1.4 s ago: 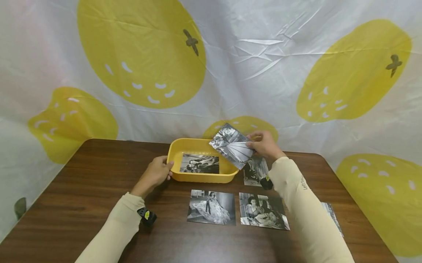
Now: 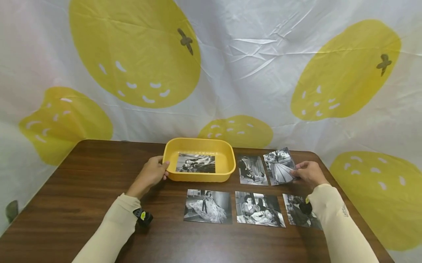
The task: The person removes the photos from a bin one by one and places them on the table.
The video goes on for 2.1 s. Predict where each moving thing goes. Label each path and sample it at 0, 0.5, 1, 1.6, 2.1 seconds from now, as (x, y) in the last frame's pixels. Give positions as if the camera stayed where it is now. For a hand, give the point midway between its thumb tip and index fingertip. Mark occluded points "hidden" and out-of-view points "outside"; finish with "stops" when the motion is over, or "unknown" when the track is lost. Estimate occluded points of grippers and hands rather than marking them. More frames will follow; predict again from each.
right hand: (290, 169) (293, 177) (292, 178) (291, 178) (279, 159)

